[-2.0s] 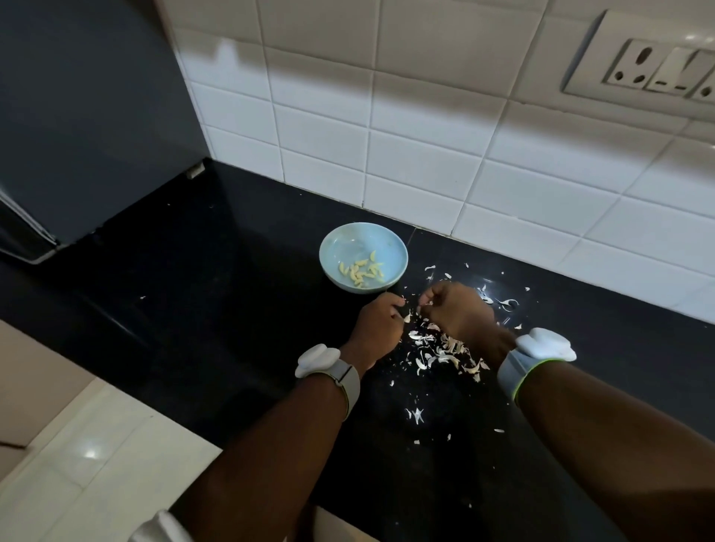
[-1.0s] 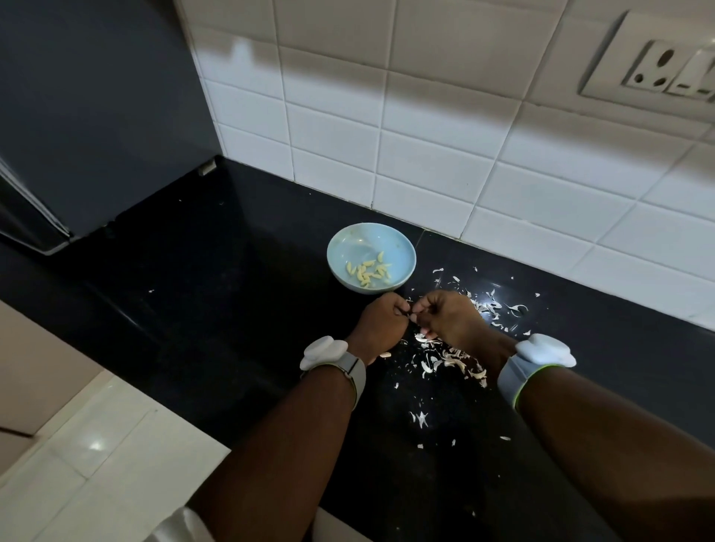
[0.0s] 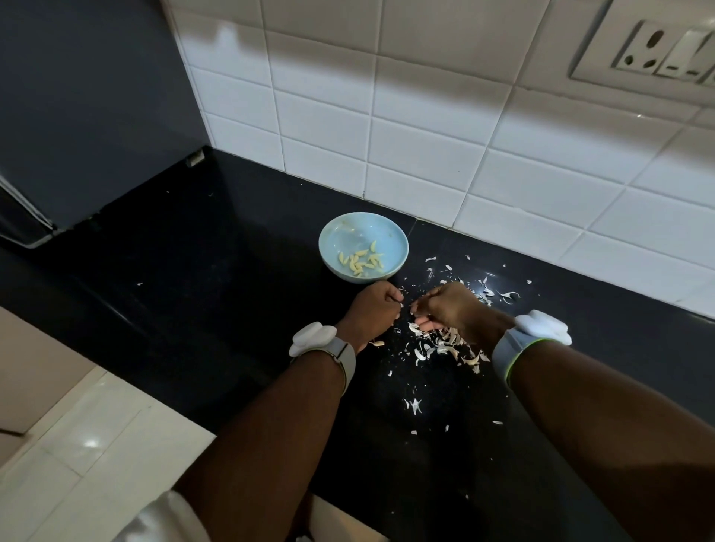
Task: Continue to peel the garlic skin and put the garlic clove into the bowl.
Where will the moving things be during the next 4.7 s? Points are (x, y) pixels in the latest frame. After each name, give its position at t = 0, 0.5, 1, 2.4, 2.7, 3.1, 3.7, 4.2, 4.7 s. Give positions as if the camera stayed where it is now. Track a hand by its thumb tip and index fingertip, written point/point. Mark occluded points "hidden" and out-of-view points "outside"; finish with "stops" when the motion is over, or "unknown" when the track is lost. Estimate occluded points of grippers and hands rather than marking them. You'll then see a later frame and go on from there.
small garlic clove: (414, 312) (414, 305) (414, 298) (447, 285) (446, 283) (456, 282) (457, 279) (461, 280) (454, 280)
left hand: (389, 309)/(399, 302) (391, 308)/(400, 302) (407, 289)/(410, 302) (449, 281)/(441, 291) (434, 280)/(431, 291) (453, 277)/(453, 291) (453, 271)/(453, 288) (455, 275)/(451, 291) (446, 273)/(454, 290)
right hand: (420, 313)/(416, 313) (420, 308)/(418, 312) (419, 301)/(417, 303) (446, 284)/(438, 285) (463, 280)/(449, 281) (462, 278)/(452, 280) (463, 274)/(457, 291) (467, 274)/(459, 289) (468, 287)/(462, 280)

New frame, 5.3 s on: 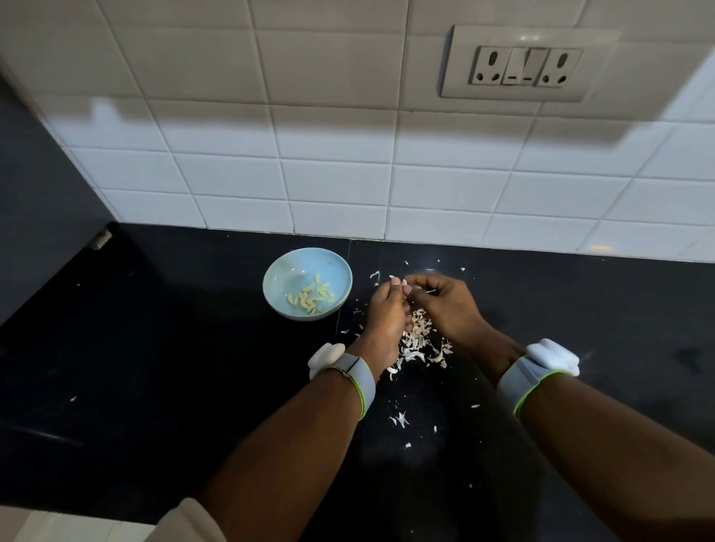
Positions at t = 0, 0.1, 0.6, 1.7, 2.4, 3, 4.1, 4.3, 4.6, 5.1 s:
small garlic clove: (403, 284) (404, 282) (411, 284) (420, 282) (424, 273) (431, 279) (416, 279) (417, 282) (422, 285) (423, 285)
left hand: (396, 281)/(411, 293) (398, 280)/(412, 292) (410, 282)/(412, 287) (410, 278)/(418, 286) (417, 277)/(422, 275) (424, 275)/(427, 288) (406, 276)/(420, 287) (408, 279)/(418, 290) (418, 281)/(424, 285) (421, 285)/(422, 286)
right hand: (409, 287)/(403, 286) (410, 286)/(402, 286) (417, 284)/(407, 280) (422, 286)/(423, 285) (429, 275)/(421, 276) (432, 275)/(423, 286) (427, 274)/(425, 282) (430, 278)/(428, 283) (433, 282)/(430, 286) (443, 274)/(446, 289)

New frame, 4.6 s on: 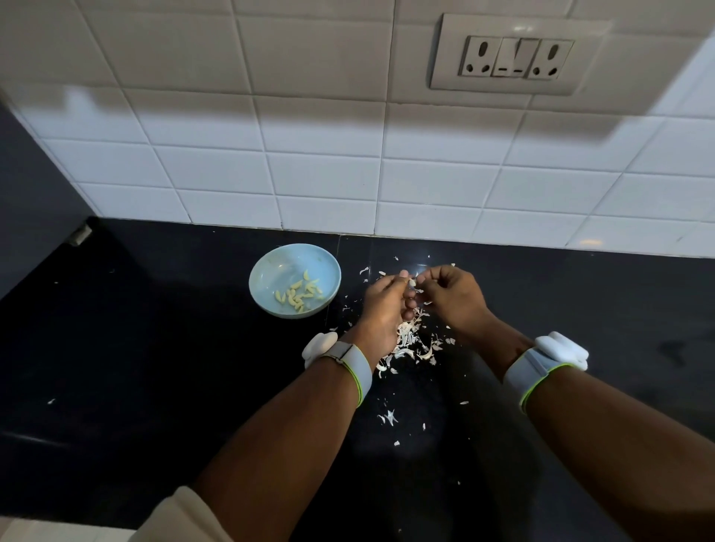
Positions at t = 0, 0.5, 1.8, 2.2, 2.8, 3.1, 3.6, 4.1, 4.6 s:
left hand: (407, 278)/(413, 282) (410, 282)/(411, 282) (410, 286)/(413, 281) (411, 279)/(412, 281) (406, 284)/(408, 284) (393, 287)/(399, 290) (406, 277)/(415, 288) (412, 280)/(419, 291) (403, 275)/(414, 286)
right hand: (422, 278)/(419, 283) (432, 270)/(435, 286) (417, 280)/(411, 282) (418, 276)/(412, 281) (413, 277)/(410, 275) (418, 276)/(419, 273) (416, 277)/(413, 290) (427, 276)/(422, 295) (415, 277)/(409, 285)

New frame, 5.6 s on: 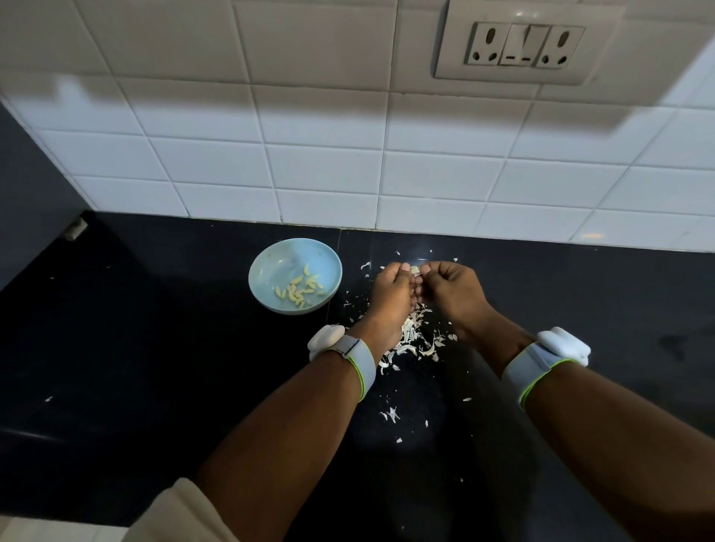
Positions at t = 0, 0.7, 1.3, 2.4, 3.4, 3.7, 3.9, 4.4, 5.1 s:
small garlic clove: (414, 270) (410, 274) (417, 277) (402, 276) (327, 279) hidden hidden hidden hidden
small garlic clove: hidden hidden hidden hidden (339, 366) (339, 366) (335, 366) (375, 312) (442, 304)
left hand: (405, 268)/(417, 279) (409, 274)/(415, 272) (415, 274)/(418, 277) (397, 268)/(408, 283) (337, 310)/(347, 306) (333, 316)/(343, 300) (317, 311)/(327, 298) (340, 314)/(349, 310) (389, 302)/(397, 302)
right hand: (424, 270)/(413, 282) (424, 277)/(424, 272) (420, 281)/(421, 279) (407, 278)/(400, 280) (348, 265)/(348, 277) (360, 334)/(353, 331) (336, 374)/(335, 362) (377, 325)/(379, 321) (444, 304)/(447, 310)

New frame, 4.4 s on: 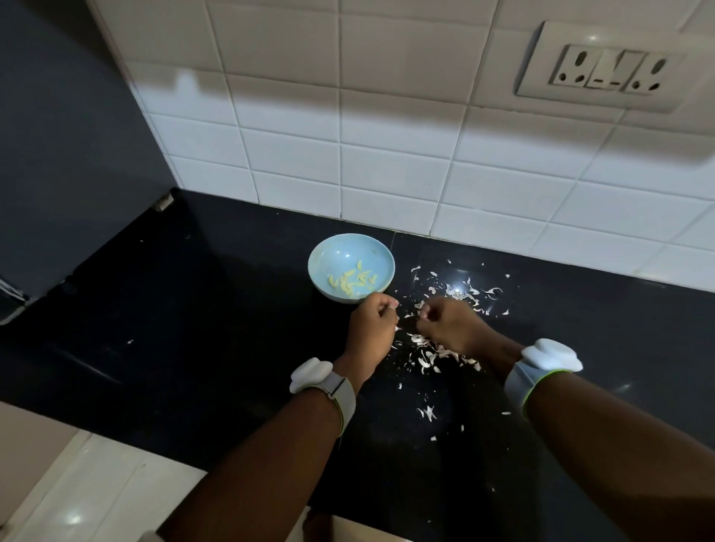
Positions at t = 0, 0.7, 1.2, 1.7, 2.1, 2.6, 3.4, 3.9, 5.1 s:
small garlic clove: (422, 313) (490, 316) (479, 310) (468, 303) (458, 297) (449, 277) (469, 285) (474, 282) (463, 284)
left hand: (390, 309)/(399, 306) (438, 305)/(446, 306) (451, 302)/(458, 302) (460, 305)/(467, 305) (458, 295)/(458, 298) (444, 273)/(448, 284) (461, 280)/(467, 293) (467, 287)/(478, 290) (453, 283)/(461, 288)
right hand: (424, 325)/(426, 322) (492, 316)/(494, 322) (492, 318)/(497, 320) (491, 319)/(488, 318) (463, 305)/(458, 300) (450, 285)/(443, 280) (476, 286)/(476, 281) (481, 282)/(476, 284) (472, 283)/(462, 282)

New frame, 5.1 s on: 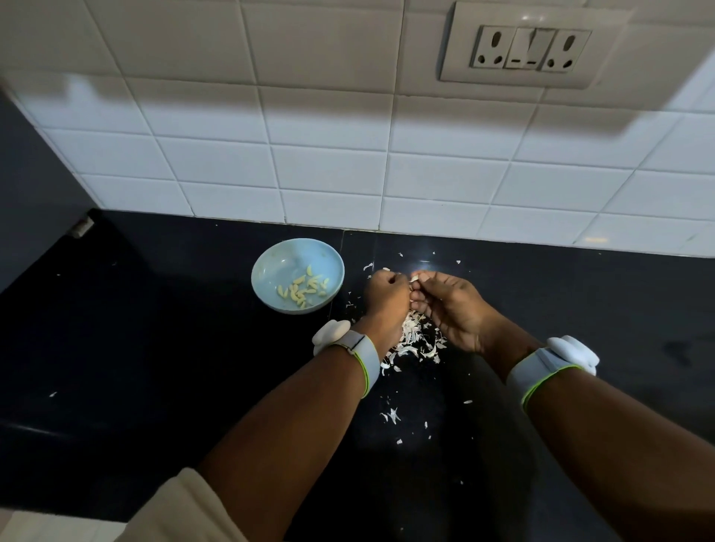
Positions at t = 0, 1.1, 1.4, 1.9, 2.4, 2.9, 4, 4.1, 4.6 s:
small garlic clove: (413, 279) (422, 271) (419, 270) (418, 265) (404, 267) (411, 277) (408, 284) (410, 283) (423, 278)
left hand: (403, 279)/(411, 284) (419, 275)/(420, 274) (418, 275)/(417, 276) (417, 268)/(422, 272) (403, 264)/(411, 274) (405, 276)/(417, 283) (410, 284)/(414, 283) (413, 280)/(414, 288) (419, 277)/(420, 279)
right hand: (421, 278)/(411, 278) (424, 272)/(421, 271) (426, 267)/(426, 271) (425, 265)/(424, 269) (439, 277)/(438, 278) (415, 273)/(409, 276) (431, 268)/(425, 267) (433, 271)/(424, 269) (431, 279)/(428, 267)

